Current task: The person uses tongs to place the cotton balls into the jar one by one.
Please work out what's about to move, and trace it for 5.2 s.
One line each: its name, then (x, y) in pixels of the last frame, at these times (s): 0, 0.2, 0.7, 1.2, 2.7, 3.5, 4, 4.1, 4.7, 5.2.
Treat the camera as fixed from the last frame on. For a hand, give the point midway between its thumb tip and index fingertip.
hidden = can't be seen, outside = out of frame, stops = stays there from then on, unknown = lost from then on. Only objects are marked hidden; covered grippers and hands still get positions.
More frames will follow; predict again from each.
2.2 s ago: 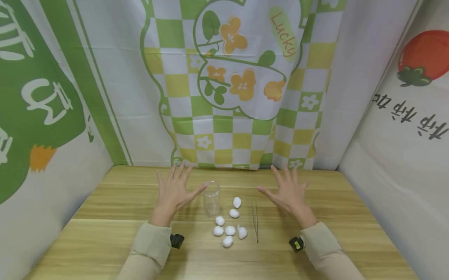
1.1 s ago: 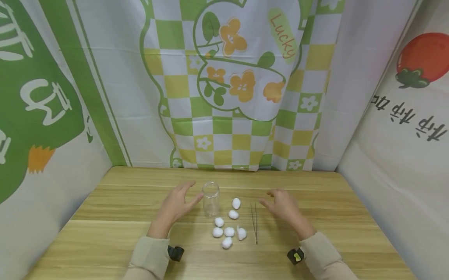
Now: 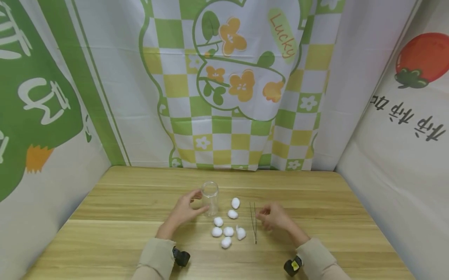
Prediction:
metal tongs: (254, 222) (254, 222) (254, 222) (254, 223) (258, 217) (260, 213) (257, 211) (257, 211) (253, 211) (252, 212)
right hand: (251, 215) (250, 217) (247, 221) (246, 223) (251, 216) (253, 213) (250, 210) (249, 210) (245, 211) (245, 211)

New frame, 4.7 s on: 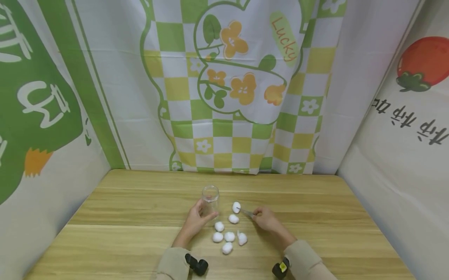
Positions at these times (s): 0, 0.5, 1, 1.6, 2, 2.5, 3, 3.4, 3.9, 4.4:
metal tongs: (254, 215) (254, 216) (256, 208) (251, 201) (248, 196) (243, 197) (238, 197) (235, 197) (233, 199) (238, 200)
white cotton ball: (236, 208) (236, 207) (237, 198) (233, 190) (229, 186) (223, 187) (218, 188) (215, 188) (209, 214) (209, 214)
right hand: (247, 215) (246, 215) (248, 208) (245, 201) (242, 199) (237, 199) (233, 199) (230, 199) (229, 201) (234, 202)

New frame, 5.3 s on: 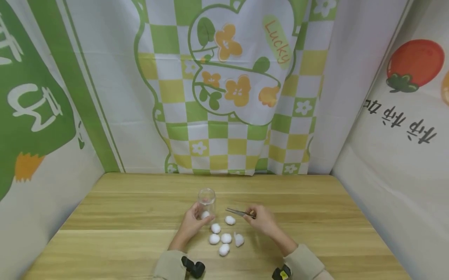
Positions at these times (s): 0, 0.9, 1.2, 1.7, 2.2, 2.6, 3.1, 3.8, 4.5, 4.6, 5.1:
metal tongs: (243, 214) (247, 219) (246, 221) (247, 222) (248, 218) (248, 218) (247, 215) (245, 207) (243, 202) (242, 200) (242, 197)
white cotton ball: (230, 220) (230, 220) (230, 220) (230, 221) (230, 216) (230, 214) (230, 211) (228, 203) (226, 197) (225, 196) (224, 192)
right hand: (238, 215) (242, 220) (242, 222) (241, 224) (241, 220) (241, 220) (241, 217) (240, 209) (237, 204) (237, 203) (237, 200)

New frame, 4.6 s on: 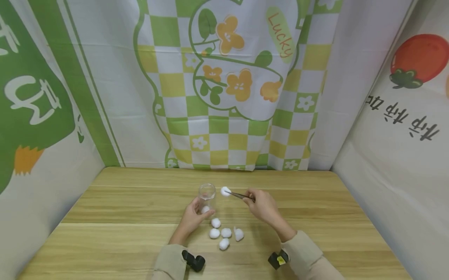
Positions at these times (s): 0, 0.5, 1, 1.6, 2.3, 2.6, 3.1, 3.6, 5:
metal tongs: (243, 196) (242, 193) (239, 191) (231, 194) (226, 193) (227, 194) (229, 194) (233, 196) (238, 208)
white cotton ball: (225, 191) (225, 187) (221, 187) (213, 189) (209, 190) (211, 204) stops
right hand: (238, 198) (237, 196) (235, 194) (227, 196) (222, 197) (224, 197) (225, 197) (228, 198) (233, 211)

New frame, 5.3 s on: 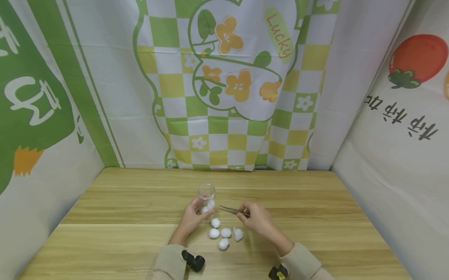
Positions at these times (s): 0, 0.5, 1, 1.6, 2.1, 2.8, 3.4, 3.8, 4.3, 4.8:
metal tongs: (237, 212) (237, 215) (236, 218) (233, 222) (231, 223) (232, 221) (236, 218) (239, 215) (240, 213) (240, 206)
white cotton ball: (215, 222) (215, 222) (215, 222) (215, 222) (214, 224) (216, 220) (219, 216) (222, 212) (223, 209) (224, 202)
right hand: (232, 214) (233, 217) (231, 219) (230, 222) (227, 224) (228, 222) (231, 218) (234, 216) (235, 214) (237, 209)

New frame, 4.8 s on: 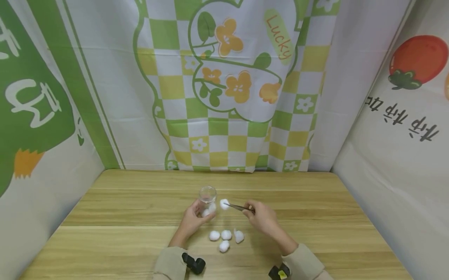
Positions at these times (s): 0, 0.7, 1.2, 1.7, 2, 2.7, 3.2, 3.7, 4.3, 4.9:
metal tongs: (241, 208) (241, 199) (237, 197) (233, 197) (230, 197) (230, 197) (235, 198) (241, 201) (244, 202) (247, 212)
white cotton ball: (224, 204) (225, 194) (220, 191) (215, 191) (213, 192) (208, 212) stops
right hand: (237, 211) (238, 202) (234, 199) (229, 199) (227, 199) (228, 200) (233, 200) (237, 204) (240, 205) (243, 213)

